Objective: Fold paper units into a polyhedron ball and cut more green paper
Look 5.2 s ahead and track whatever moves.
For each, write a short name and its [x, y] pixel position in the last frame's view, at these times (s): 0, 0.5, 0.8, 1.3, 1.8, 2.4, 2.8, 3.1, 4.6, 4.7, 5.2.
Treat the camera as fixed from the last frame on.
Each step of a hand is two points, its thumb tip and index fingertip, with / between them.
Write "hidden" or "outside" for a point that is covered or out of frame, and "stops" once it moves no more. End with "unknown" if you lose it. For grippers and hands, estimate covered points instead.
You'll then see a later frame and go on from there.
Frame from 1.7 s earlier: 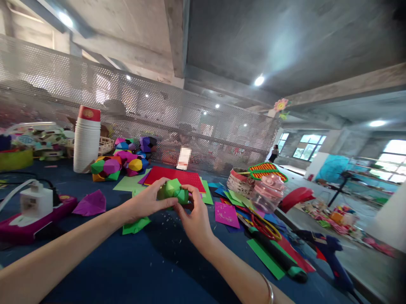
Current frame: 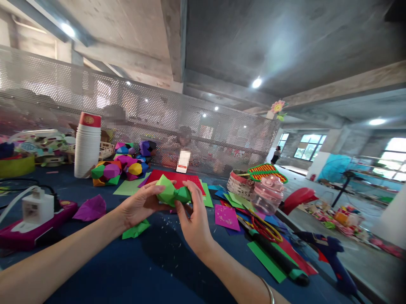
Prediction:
green modular paper ball: [172, 192] [171, 193] [171, 194] [172, 194] [170, 190] [166, 193] [171, 197] [164, 185] [165, 192] stops
magenta folded paper unit: hidden hidden hidden hidden hidden hidden hidden [171, 207] [180, 205] [180, 205] [179, 196]
left hand: [166, 187]/[172, 181] [167, 188]/[171, 185] [168, 189]/[173, 185] [172, 191]/[175, 187] [162, 176]/[174, 182] [163, 179]/[175, 187] [176, 196]/[174, 178] [166, 177]/[166, 178] [172, 200]/[177, 179] [173, 200]/[178, 180] [174, 194]/[175, 180]
right hand: [178, 201]/[182, 184] [177, 203]/[180, 182] [177, 204]/[179, 182] [179, 206]/[180, 183] [175, 204]/[186, 178] [174, 205]/[179, 183] [172, 208]/[177, 188] [193, 189]/[191, 182] [184, 190]/[181, 194] [184, 189]/[182, 192] [191, 186]/[186, 190]

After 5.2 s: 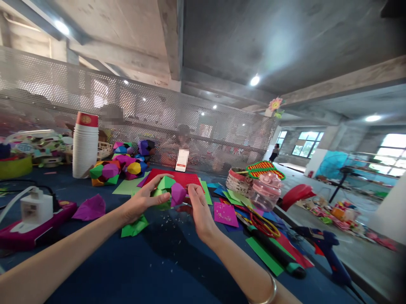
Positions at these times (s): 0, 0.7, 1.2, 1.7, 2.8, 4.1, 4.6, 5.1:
green modular paper ball: [164, 190] [166, 195] [166, 198] [166, 199] [151, 177] hidden [162, 193] [162, 196]
magenta folded paper unit: [178, 194] [178, 195] [178, 196] [178, 197] [158, 166] hidden [167, 181] [168, 182]
green folded paper unit: [134, 226] [134, 226] [134, 226] [134, 226] [136, 218] [167, 191] [171, 189] [167, 192]
left hand: [173, 192]/[173, 178] [169, 182]/[174, 178] [169, 185]/[174, 180] [172, 187]/[176, 182] [151, 164]/[151, 173] unknown
right hand: [190, 184]/[185, 188] [180, 191]/[177, 181] [180, 193]/[176, 183] [180, 194]/[175, 185] [144, 223]/[141, 227] [177, 187]/[173, 182] [184, 185]/[186, 186] [179, 187]/[179, 188]

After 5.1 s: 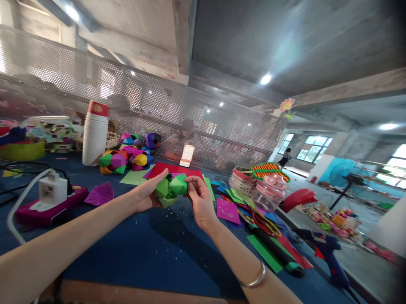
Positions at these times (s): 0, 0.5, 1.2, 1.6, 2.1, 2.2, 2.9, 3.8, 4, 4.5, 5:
green modular paper ball: [169, 188] [168, 187] [169, 187] [169, 186] [175, 181] [175, 181] [176, 189] stops
magenta folded paper unit: [175, 176] [175, 174] [175, 175] [176, 173] [177, 170] [177, 170] [169, 183] stops
left hand: [170, 170]/[176, 184] [168, 168]/[175, 181] [170, 171]/[175, 181] [170, 169]/[175, 179] [174, 169]/[172, 172] [176, 170]/[171, 173] [171, 190]/[185, 173] [168, 188]/[176, 176] stops
right hand: [188, 181]/[187, 182] [183, 185]/[182, 180] [179, 189]/[177, 180] [181, 188]/[178, 178] [190, 182]/[187, 175] [190, 182]/[187, 174] [184, 187]/[183, 175] [187, 185]/[184, 182] stops

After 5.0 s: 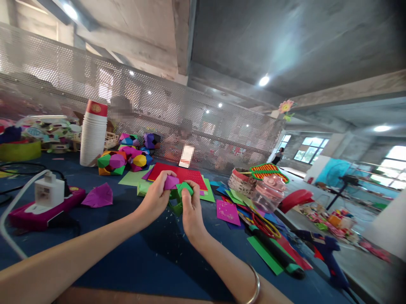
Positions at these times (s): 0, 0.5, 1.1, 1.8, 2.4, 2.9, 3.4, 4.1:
green modular paper ball: [176, 193] [176, 194] [176, 194] [177, 194] [175, 188] [177, 189] stops
magenta folded paper unit: [171, 182] [171, 183] [173, 184] [174, 185] [166, 177] stops
left hand: [167, 189]/[176, 178] [167, 190]/[175, 178] [171, 188]/[176, 179] [171, 191]/[176, 180] [167, 182]/[171, 173] [172, 189]/[175, 169] [181, 179]/[182, 177] [180, 180]/[179, 176]
right hand: [185, 188]/[184, 185] [183, 189]/[183, 186] [184, 188]/[184, 184] [183, 190]/[184, 185] [196, 182]/[188, 181] [191, 178]/[179, 183] [181, 190]/[192, 174] [191, 183]/[193, 173]

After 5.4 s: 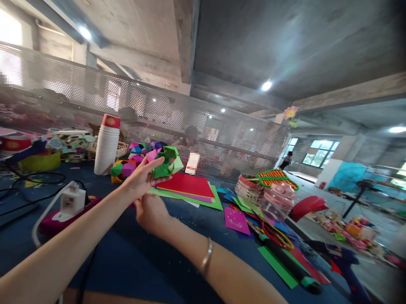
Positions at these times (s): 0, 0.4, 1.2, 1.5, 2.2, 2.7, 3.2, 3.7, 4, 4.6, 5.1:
green modular paper ball: [164, 163] [179, 184] [187, 195] [187, 197] [200, 228] [197, 214] [190, 199] [192, 202] stops
magenta folded paper unit: [151, 156] [170, 175] [181, 187] [179, 186] hidden hidden hidden hidden hidden hidden hidden
green folded paper unit: hidden hidden hidden hidden [205, 218] [203, 204] hidden hidden hidden hidden hidden
magenta folded paper unit: [134, 203] [206, 185] [209, 194] [213, 192] [212, 196] [215, 197] [212, 195] [211, 196] [209, 197] stops
left hand: [166, 160]/[161, 158] [184, 185]/[181, 177] [194, 206]/[187, 182] [191, 191]/[187, 185] unknown
right hand: [136, 205]/[133, 203] [213, 182]/[211, 181] [203, 193]/[204, 184] [210, 190]/[210, 180] [214, 189]/[207, 191] [217, 189]/[214, 193] [211, 188]/[209, 186] [208, 191]/[210, 184] [206, 193]/[204, 183] [207, 197]/[205, 181] [209, 193]/[209, 189]

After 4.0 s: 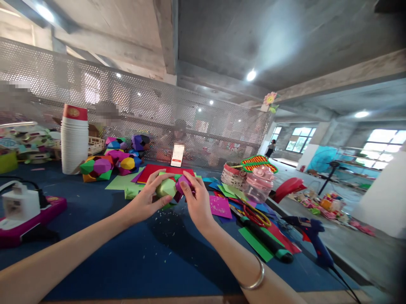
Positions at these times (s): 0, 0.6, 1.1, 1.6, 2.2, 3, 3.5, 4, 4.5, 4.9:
magenta folded paper unit: [183, 184] [180, 185] [180, 182] [173, 188] [167, 186] [168, 185] [169, 188] [167, 188] [164, 189] [163, 189]
left hand: [172, 195]/[174, 177] [174, 196]/[174, 175] [173, 194]/[174, 174] [174, 199]/[172, 176] [160, 200]/[171, 175] [170, 189]/[176, 177] [171, 189]/[179, 180] [170, 188]/[176, 181] [166, 185]/[172, 181] [166, 185]/[172, 181]
right hand: [182, 180]/[182, 172] [182, 184]/[181, 168] [183, 180]/[186, 176] [186, 181]/[180, 181] [176, 189]/[169, 175] [168, 194]/[173, 178] [180, 182]/[173, 181] [185, 180]/[176, 182] stops

